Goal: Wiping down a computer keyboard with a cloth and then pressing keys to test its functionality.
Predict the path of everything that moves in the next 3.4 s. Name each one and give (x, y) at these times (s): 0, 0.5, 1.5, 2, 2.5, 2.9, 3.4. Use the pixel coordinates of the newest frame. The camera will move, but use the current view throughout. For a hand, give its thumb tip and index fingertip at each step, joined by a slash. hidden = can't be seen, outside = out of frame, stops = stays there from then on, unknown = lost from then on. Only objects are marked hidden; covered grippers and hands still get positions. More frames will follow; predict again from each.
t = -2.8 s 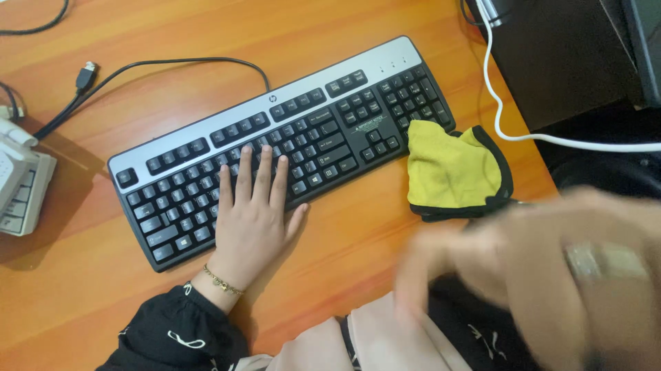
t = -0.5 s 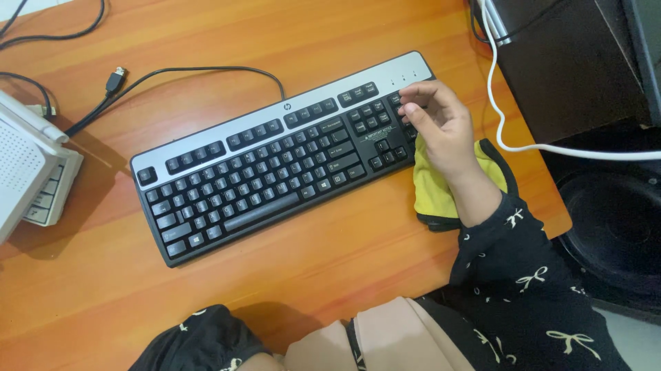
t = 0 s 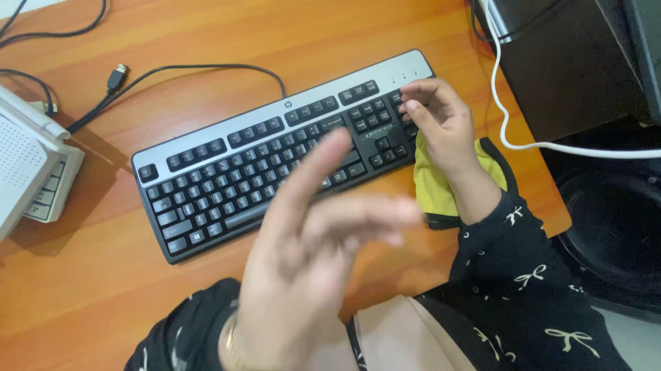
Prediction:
left hand: (366, 242)/(331, 142) (361, 177)/(342, 116) unknown

